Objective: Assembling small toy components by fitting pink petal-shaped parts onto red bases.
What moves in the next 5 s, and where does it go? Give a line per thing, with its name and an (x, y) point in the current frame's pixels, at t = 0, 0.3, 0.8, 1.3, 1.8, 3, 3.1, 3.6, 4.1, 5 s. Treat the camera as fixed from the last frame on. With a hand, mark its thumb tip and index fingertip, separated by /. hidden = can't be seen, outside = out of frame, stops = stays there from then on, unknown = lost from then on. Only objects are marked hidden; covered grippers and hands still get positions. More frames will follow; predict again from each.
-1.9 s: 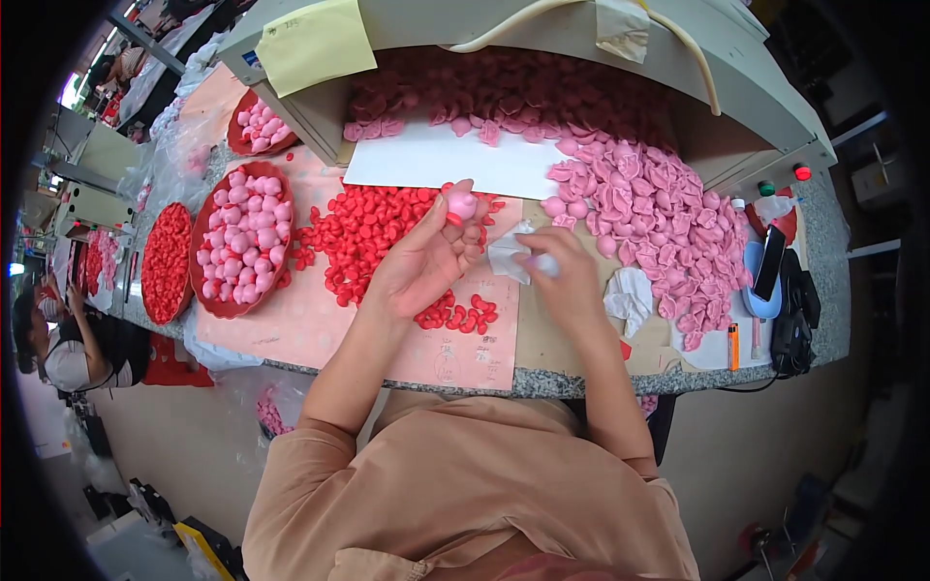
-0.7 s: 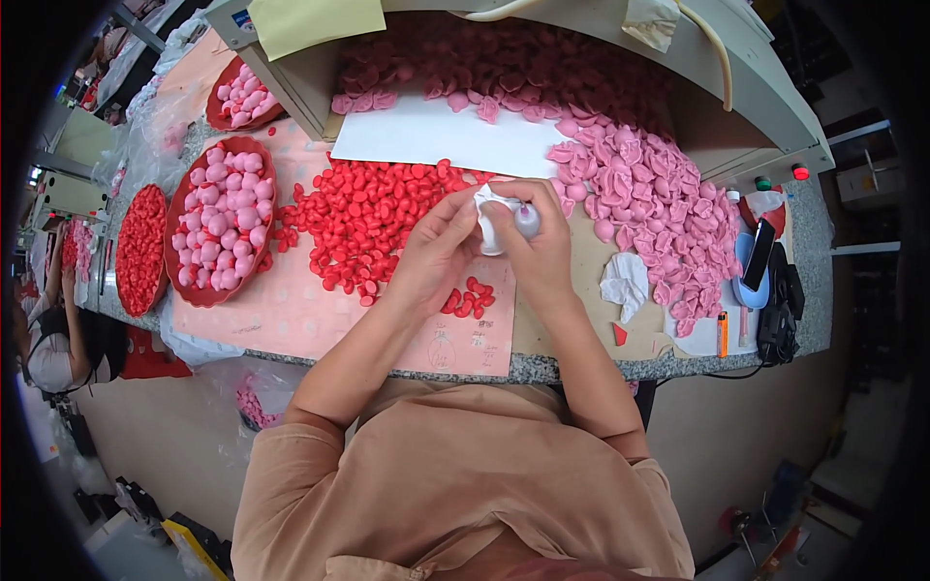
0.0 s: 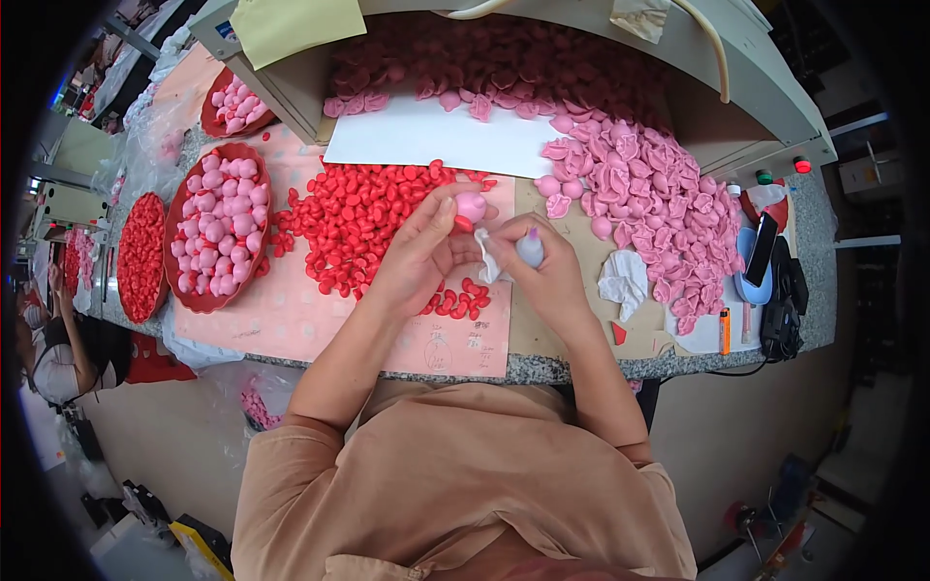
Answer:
pink round toy with red base: (469, 209) (479, 214) (478, 213) (478, 213) (484, 217) (497, 237) stops
small glue bottle with purple nozzle: (530, 248) (593, 243) (568, 237) (557, 240) (568, 236) (545, 235) stops
small white tissue: (488, 256) (551, 245) (520, 234) (511, 235) (528, 241) (507, 196) stops
left hand: (444, 200)/(474, 189) (458, 207)/(482, 191) (457, 208)/(481, 194) (456, 205)/(486, 196) (467, 212)/(486, 196) (485, 240)/(491, 227) stops
right hand: (500, 237)/(502, 237) (554, 232)/(555, 234) (529, 226)/(531, 218) (519, 229)/(524, 216) (537, 229)/(536, 210) (509, 240)/(497, 228) stops

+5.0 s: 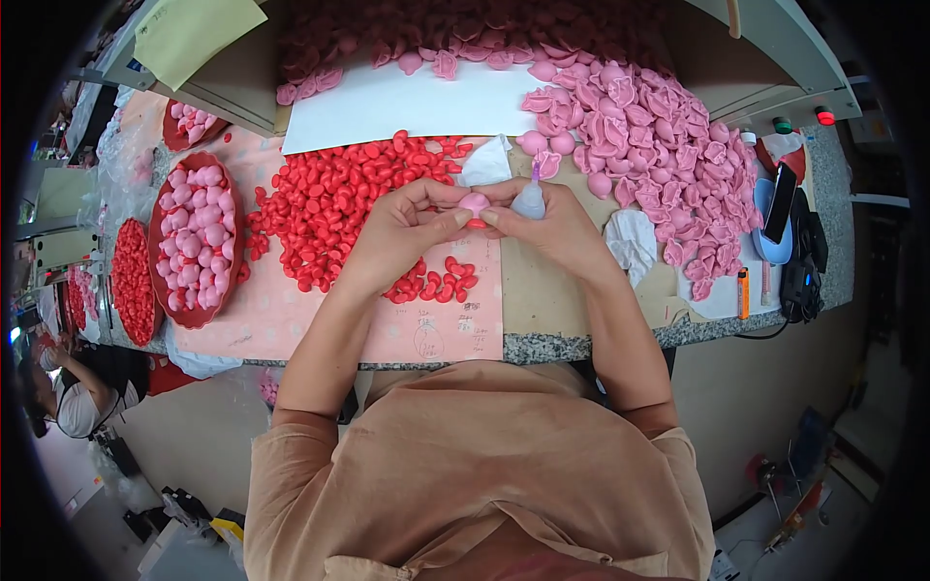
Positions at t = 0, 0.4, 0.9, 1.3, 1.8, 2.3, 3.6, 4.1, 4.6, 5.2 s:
pink round toy with red base: (474, 209) (475, 209) (475, 209) (475, 209) (473, 195) (468, 196) (467, 203) (465, 203) (457, 200) (195, 224)
small glue bottle with purple nozzle: (530, 199) (530, 200) (531, 200) (530, 199) (534, 192) (528, 198) (530, 199) (530, 199) (528, 198) (558, 191)
left hand: (462, 215)/(467, 198) (464, 212)/(467, 198) (462, 215)/(467, 198) (462, 215)/(467, 197) (454, 198)/(464, 182) (455, 199)/(466, 184) (474, 226)/(475, 181) (476, 232)/(466, 170) (468, 228)/(456, 165) (212, 217)/(192, 199)
right hand: (488, 213)/(478, 200) (489, 214)/(478, 200) (488, 214)/(475, 198) (490, 212)/(476, 198) (489, 197)/(476, 185) (484, 203)/(474, 189) (489, 204)/(477, 188) (489, 206)/(475, 186) (483, 203)/(469, 185) (524, 186)/(524, 170)

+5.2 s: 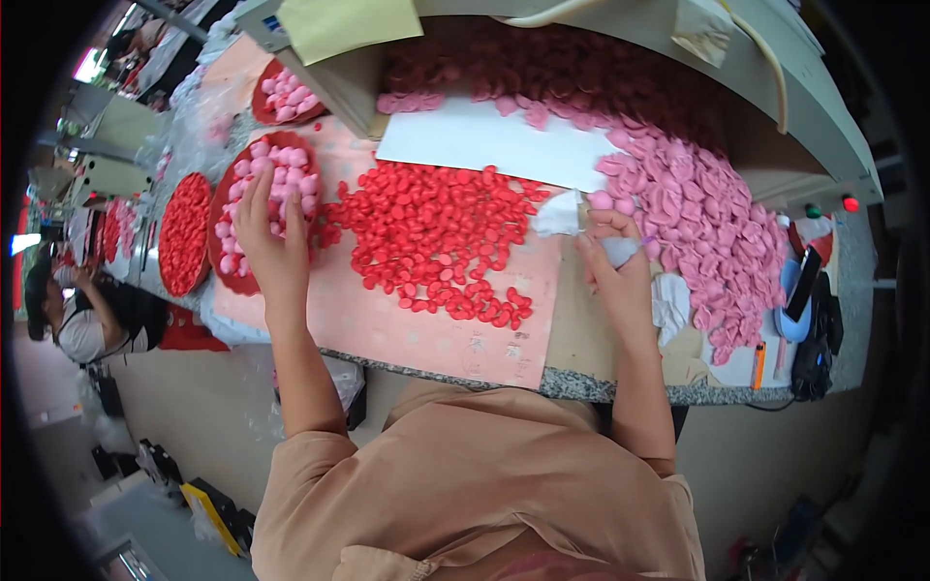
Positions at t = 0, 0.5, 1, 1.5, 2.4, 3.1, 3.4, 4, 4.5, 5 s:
small glue bottle with purple nozzle: (619, 248) (711, 344) (675, 358) (623, 343) (607, 363) (609, 357) (650, 361) (620, 327) (601, 276) (679, 309)
small white tissue: (557, 215) (557, 215) (557, 215) (557, 215) (557, 215) (557, 215) (557, 215) (587, 233) (649, 308) (649, 308)
large crumpled white tissue: (670, 305) (670, 305) (653, 288) (635, 288) (637, 299) (656, 313) (660, 324) (698, 384) stops
left hand: (299, 192)/(284, 168) (645, 304)/(647, 294) (633, 274)/(632, 275) (610, 275)/(614, 241) (577, 250)/(580, 193) (580, 258)/(583, 207) (617, 305)/(634, 285) (583, 278)/(605, 247) (550, 128)/(541, 115) (553, 330)/(569, 315)
right hand: (591, 238)/(593, 224) (696, 338)/(698, 319) (669, 363)/(669, 343) (611, 347)/(604, 333) (631, 364)/(583, 370) (602, 373)/(590, 355) (643, 369)/(634, 350) (619, 333)/(620, 312) (594, 294)/(599, 269) (660, 313)/(661, 298)

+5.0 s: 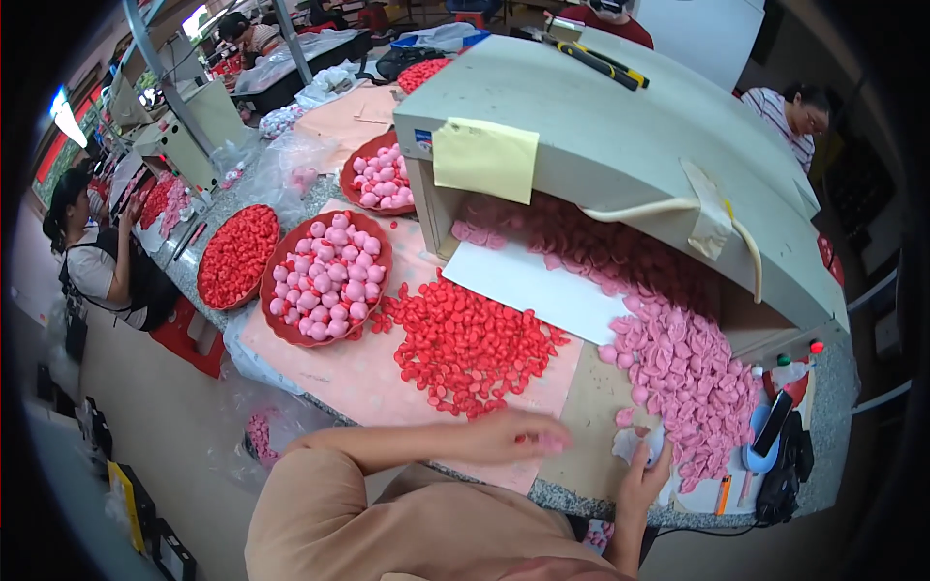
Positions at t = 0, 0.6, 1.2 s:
small glue bottle with purple nozzle: (654, 443) (601, 381) (587, 366)
pink petal-shaped part: (551, 440) (551, 409) (550, 379)
left hand: (552, 447)/(565, 438) (564, 413)/(576, 403) (553, 381)/(571, 363)
right hand: (638, 445)/(640, 434) (590, 386)/(589, 374) (580, 374)/(579, 356)

